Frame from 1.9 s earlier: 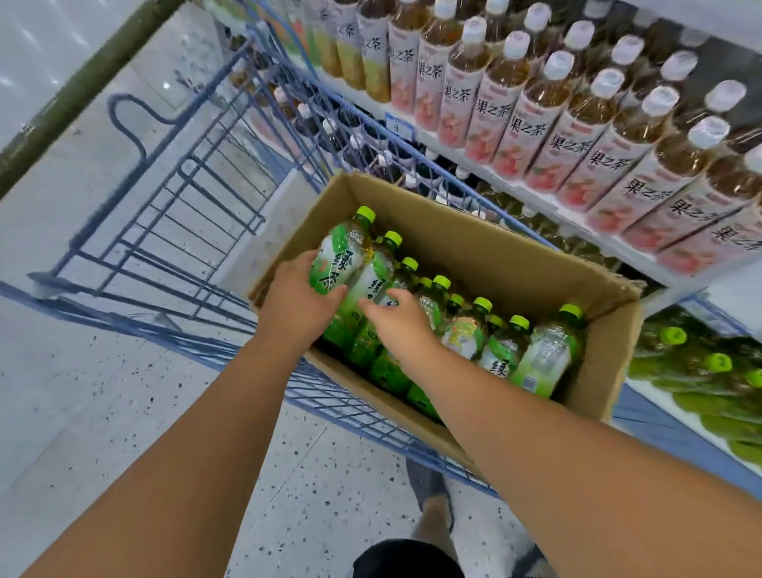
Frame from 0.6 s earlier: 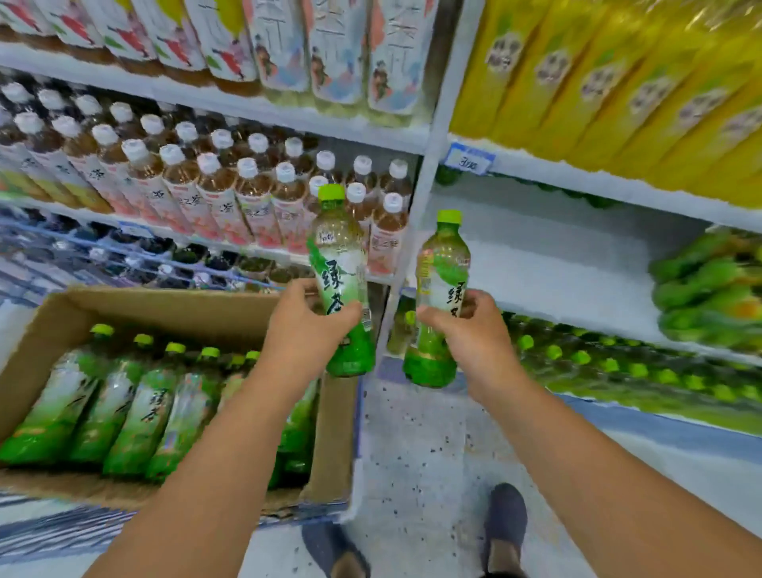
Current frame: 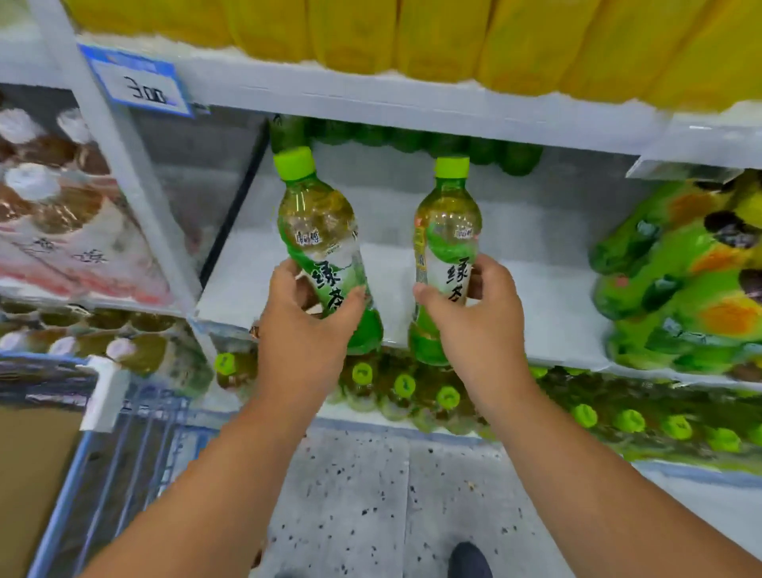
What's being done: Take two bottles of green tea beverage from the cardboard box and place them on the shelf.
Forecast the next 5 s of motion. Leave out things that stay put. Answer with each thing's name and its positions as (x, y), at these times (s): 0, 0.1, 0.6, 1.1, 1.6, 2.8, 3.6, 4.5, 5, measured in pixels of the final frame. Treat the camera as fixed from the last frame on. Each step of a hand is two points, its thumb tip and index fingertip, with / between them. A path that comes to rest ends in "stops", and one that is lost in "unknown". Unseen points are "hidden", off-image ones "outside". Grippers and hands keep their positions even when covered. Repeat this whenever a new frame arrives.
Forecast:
green tea bottle: (329, 253) (346, 236) (345, 163) (321, 135) (317, 111) (307, 139) stops
green tea bottle: (444, 262) (452, 246) (406, 175) (368, 143) (359, 123) (344, 143) stops
left hand: (361, 289)/(327, 266) (372, 274)/(344, 249) (366, 196)/(341, 167) (347, 169)/(323, 153) (339, 147)/(324, 144) (329, 175)/(309, 162) outside outside outside
right hand: (417, 282)/(453, 253) (423, 266)/(459, 239) (384, 189)/(422, 164) (361, 167)/(384, 153) (355, 148)/(381, 131) (368, 159)/(401, 147) outside/(45, 404) outside outside

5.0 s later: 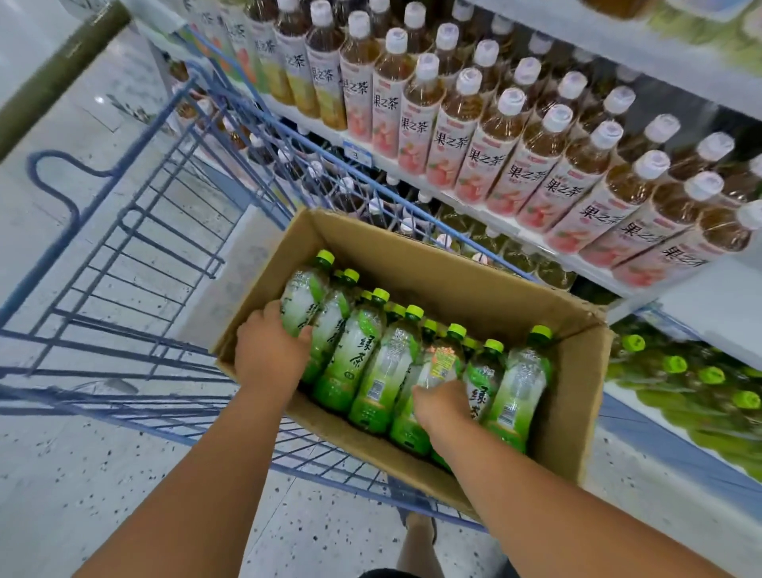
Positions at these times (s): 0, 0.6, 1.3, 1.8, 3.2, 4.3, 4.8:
green tea bottle: (302, 298) (374, 343) outside outside outside outside outside
green tea bottle: (430, 386) (460, 386) outside outside outside outside outside
left hand: (310, 329)/(279, 312) (388, 347)/(371, 353) outside outside outside outside/(748, 269) outside
right hand: (421, 382)/(459, 378) (442, 377)/(461, 366) outside outside outside outside outside

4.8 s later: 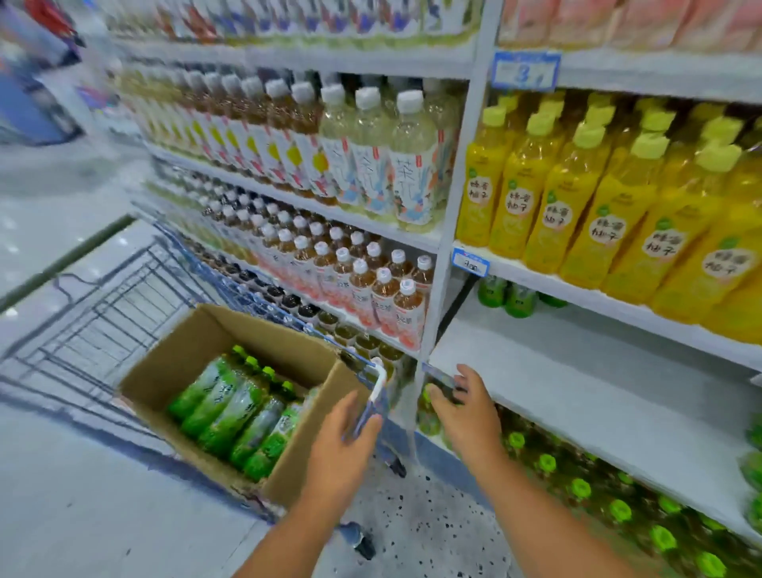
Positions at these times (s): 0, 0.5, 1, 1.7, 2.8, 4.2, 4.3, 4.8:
green tea bottle: hidden hidden (176, 368) (215, 383) (233, 347) (527, 339) (534, 334) (552, 308)
green tea bottle: hidden hidden (190, 391) (225, 401) (274, 367) (595, 365) (603, 362) (609, 339)
left hand: (379, 412)/(359, 385) (174, 414)/(158, 402) (165, 376)/(162, 366) (211, 394)/(205, 388) (238, 360)/(238, 352) (534, 360)/(518, 342) (542, 355)/(526, 336) (559, 327)/(544, 303)
right hand: (426, 381)/(452, 361) (249, 391)/(286, 363) (196, 396)/(234, 388) (223, 397)/(256, 406) (270, 356)/(315, 359) (573, 362)/(607, 362) (583, 361)/(617, 359) (590, 340)/(627, 332)

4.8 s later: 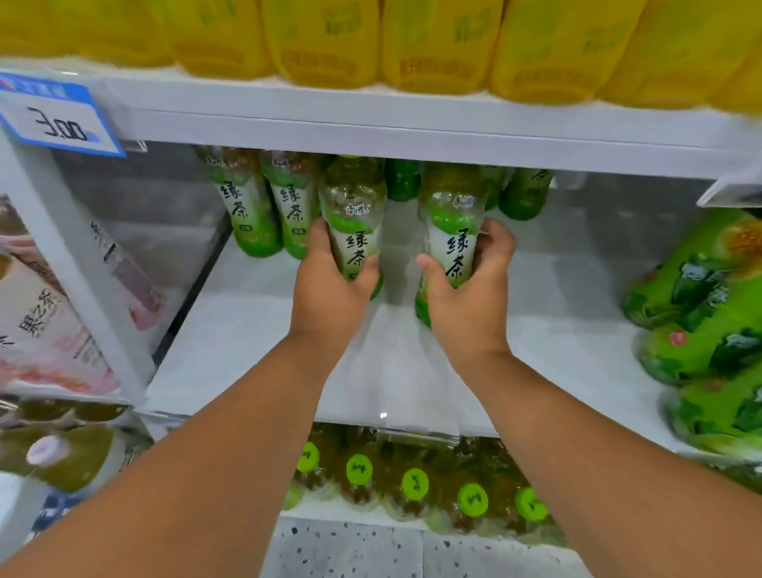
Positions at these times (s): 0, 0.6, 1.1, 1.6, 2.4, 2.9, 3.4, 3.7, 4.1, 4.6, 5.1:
green tea bottle: (354, 224) (354, 216) (359, 204) (352, 201) (348, 216) stops
green tea bottle: (450, 242) (455, 244) (421, 213) (410, 208) (403, 227) stops
left hand: (374, 255)/(339, 221) (370, 262)/(340, 234) (364, 243)/(344, 232) (358, 232)/(340, 217) (333, 349)/(263, 316) unknown
right hand: (424, 259)/(471, 226) (424, 299)/(464, 251) (402, 255)/(425, 225) (393, 239)/(417, 216) (413, 346)/(455, 304) unknown

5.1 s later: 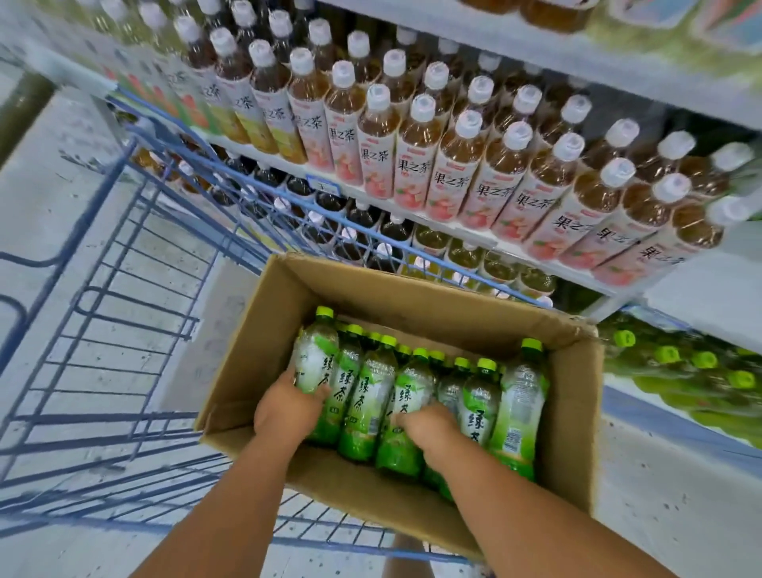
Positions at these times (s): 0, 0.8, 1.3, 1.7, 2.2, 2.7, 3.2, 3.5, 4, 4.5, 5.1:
green tea bottle: (313, 364) (692, 417) outside outside outside outside outside outside outside outside outside
green tea bottle: (407, 410) outside outside outside outside outside outside outside outside outside outside
left hand: (329, 381)/(301, 372) outside/(671, 406) outside outside outside outside outside outside outside outside outside
right hand: (393, 415)/(425, 408) outside outside outside outside outside outside outside outside outside outside

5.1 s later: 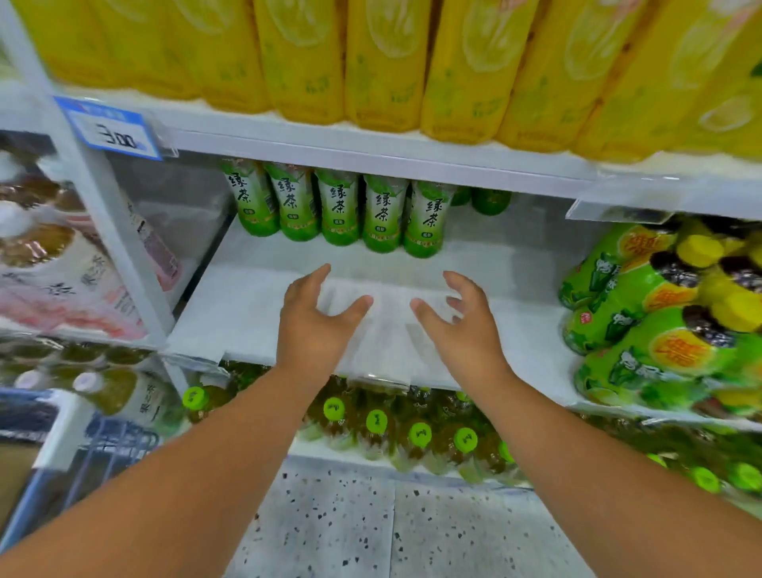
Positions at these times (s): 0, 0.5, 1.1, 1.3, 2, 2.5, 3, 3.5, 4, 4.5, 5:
left hand: (366, 293)/(326, 264) (140, 439)/(78, 380) unknown
right hand: (417, 299)/(442, 272) (302, 420)/(365, 346) unknown

